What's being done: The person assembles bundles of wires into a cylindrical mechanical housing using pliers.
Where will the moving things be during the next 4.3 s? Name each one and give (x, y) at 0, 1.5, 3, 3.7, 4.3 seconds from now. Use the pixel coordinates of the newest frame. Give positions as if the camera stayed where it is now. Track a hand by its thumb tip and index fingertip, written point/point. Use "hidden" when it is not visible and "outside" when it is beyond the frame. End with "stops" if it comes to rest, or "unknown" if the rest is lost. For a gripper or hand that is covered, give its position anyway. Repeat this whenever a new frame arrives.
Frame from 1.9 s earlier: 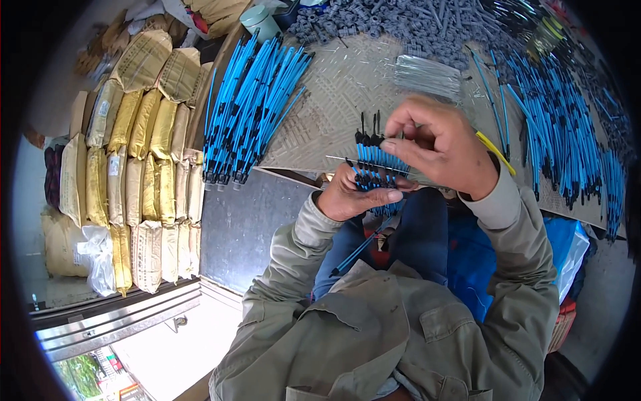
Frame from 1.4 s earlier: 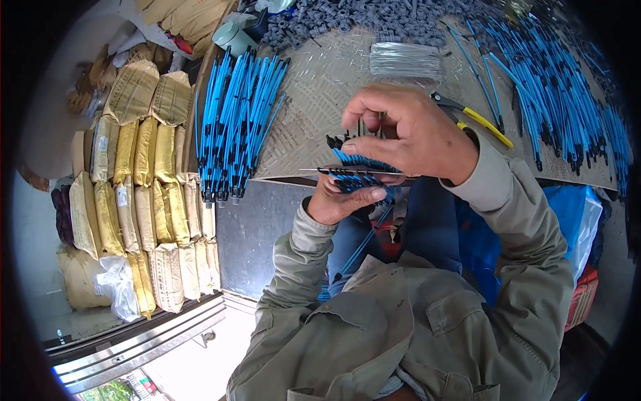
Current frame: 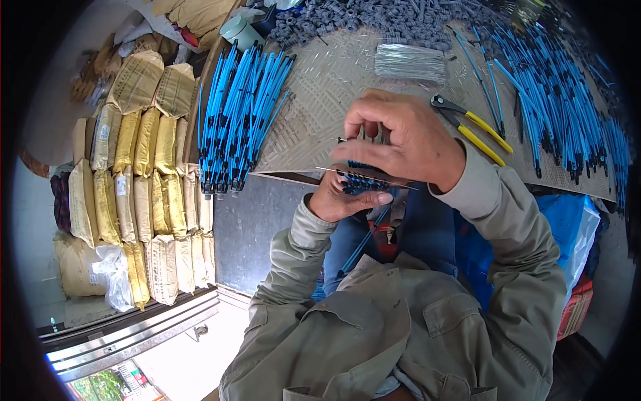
bundle of blue and black ribs: (363, 175) (368, 188) (376, 192) stops
left hand: (387, 200)/(394, 179) (378, 224)/(391, 194) (364, 213)/(391, 158) (378, 208)/(390, 155) (376, 207)/(390, 154)
right hand: (354, 149)/(362, 134) (379, 179)/(358, 155) (382, 143)/(366, 112) (417, 200)/(416, 188) (443, 86)/(434, 85)

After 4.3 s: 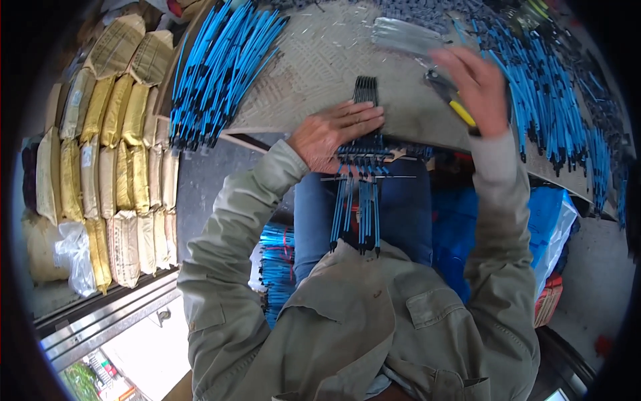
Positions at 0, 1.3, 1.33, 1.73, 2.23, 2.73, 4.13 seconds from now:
thin silver wire: hidden (394, 86) (394, 86) (394, 86) (384, 82) (374, 80) hidden
left hand: (362, 173)/(383, 118) (354, 156)/(382, 120) (354, 156)/(382, 121) (353, 153)/(381, 120) (358, 165)/(382, 120) (343, 163)/(384, 119) (385, 158)/(380, 117)
right hand: (448, 58)/(437, 57) (423, 101)/(410, 90) (423, 100)/(409, 89) (421, 94)/(408, 88) (410, 87)/(402, 82) (394, 82)/(394, 77) (390, 137)/(390, 122)

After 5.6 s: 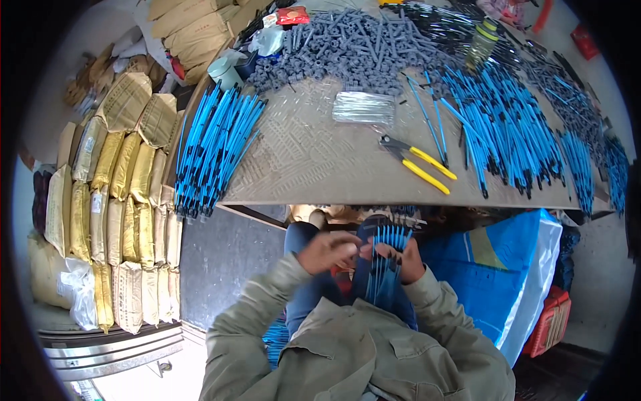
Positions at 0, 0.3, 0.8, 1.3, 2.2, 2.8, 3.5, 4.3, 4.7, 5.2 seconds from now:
bundle of blue and black ribs: (387, 261) (390, 252) (388, 268) (388, 266) (385, 271) (387, 274) (385, 273) (388, 271) (385, 273) (383, 272)
grey cylindrical plastic hub: hidden hidden (336, 57) (353, 226) (359, 232) (361, 233) (362, 236) (368, 237) (362, 239) (359, 239)
left hand: (353, 242)/(359, 241) (335, 74)/(328, 82) (349, 57)/(339, 61) (343, 220)/(354, 209) (349, 221)/(359, 213) (350, 226)/(358, 219) (365, 257)/(359, 222) (367, 256)/(363, 228) (365, 257)/(357, 230) (360, 254)/(354, 228)
right hand: (378, 248)/(371, 241) (381, 244)/(372, 238) (389, 255)/(371, 254) (376, 263)/(368, 257) (376, 265)/(365, 260) (376, 266)/(366, 255) (375, 269)/(367, 259) (376, 269)/(372, 258) (374, 274)/(365, 262) (371, 267)/(376, 244)

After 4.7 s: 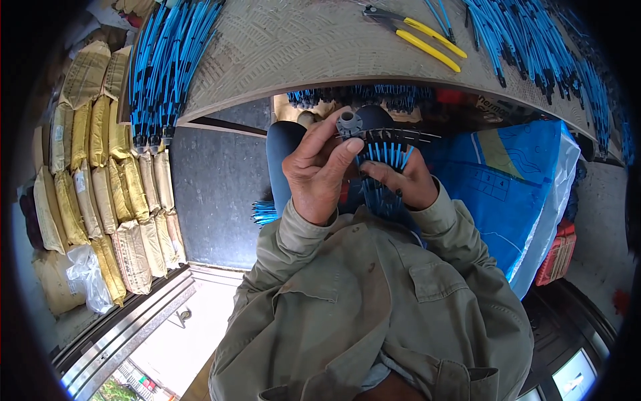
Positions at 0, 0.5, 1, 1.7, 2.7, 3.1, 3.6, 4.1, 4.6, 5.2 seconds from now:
bundle of blue and black ribs: (385, 168) (382, 166) (370, 166) (377, 186) (378, 182) (378, 177) (381, 170) (379, 161) (371, 158) (373, 153)
grey cylindrical plastic hub: (350, 124) (345, 125) (335, 131) (343, 152) (343, 154) (343, 152) (350, 135) (350, 121) (339, 127) (343, 115)
left hand: (356, 147)/(342, 113) (349, 144)/(338, 111) (333, 147)/(336, 120) (337, 168)/(344, 134) (332, 168)/(344, 140) (335, 167)/(346, 137) (341, 150)/(349, 122) (341, 134)/(351, 109) (327, 139)/(348, 111) (331, 123)/(346, 107)
right hand: (370, 169)/(357, 155) (366, 160)/(369, 130) (361, 164)/(357, 133) (368, 175)/(363, 147) (372, 163)/(356, 134) (375, 167)/(366, 136) (417, 192)/(381, 121) (358, 190)/(395, 138) (359, 181)/(381, 145) (368, 174)/(394, 149)

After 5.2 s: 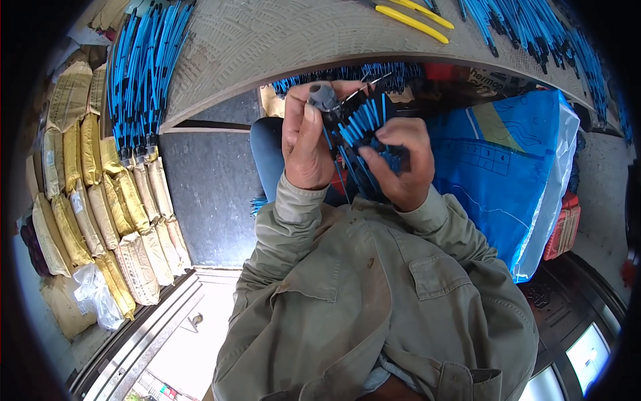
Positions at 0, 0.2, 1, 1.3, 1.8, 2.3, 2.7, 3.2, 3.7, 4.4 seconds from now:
bundle of blue and black ribs: (361, 135) (354, 137) (353, 152) (355, 150) (356, 153) (357, 155) (359, 158) (356, 135) (357, 130) (357, 124)
grey cylindrical plastic hub: (322, 97) (317, 88) (309, 104) (312, 99) (321, 93) (323, 91) (324, 89) (327, 71) (325, 63) (326, 64)
left hand: (310, 108)/(325, 89) (305, 97)/(318, 80) (294, 114)/(312, 93) (297, 110)/(317, 91) (307, 104)/(322, 85) (312, 102)/(327, 83) (311, 98)/(326, 81) (314, 74)/(325, 61) (315, 67)/(321, 56) (313, 66)/(319, 56)
right hand: (358, 158)/(383, 128) (368, 166)/(384, 115) (373, 134)/(367, 115) (369, 149)/(367, 116) (360, 163)/(361, 130) (359, 124)/(367, 116) (363, 116)/(362, 114) (364, 71)/(356, 80) (365, 56)/(354, 63) (355, 57)/(351, 59)

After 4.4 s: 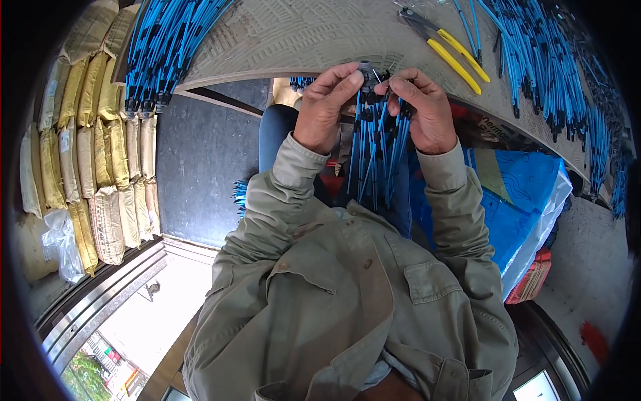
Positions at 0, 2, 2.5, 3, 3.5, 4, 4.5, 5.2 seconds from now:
bundle of blue and black ribs: (379, 142) (380, 149) (382, 153) (381, 156) (386, 160) (385, 159) (395, 162) (382, 168)
grey cylindrical plastic hub: (367, 77) (371, 85) (373, 88) (373, 91) (361, 94) (358, 92) (372, 99) (373, 111)
left hand: (356, 75)/(362, 67) (364, 103)/(361, 77) (369, 109)/(363, 81) (368, 112)/(364, 83) (355, 114)/(351, 85) (351, 117)/(341, 86) (361, 110)/(359, 89) (369, 136)/(358, 103)
right hand: (399, 81)/(392, 81) (391, 97)/(388, 81) (392, 100)/(393, 82) (390, 106)/(392, 84) (384, 106)/(392, 87) (371, 109)/(384, 87) (394, 131)/(411, 96) (374, 145)/(401, 119)

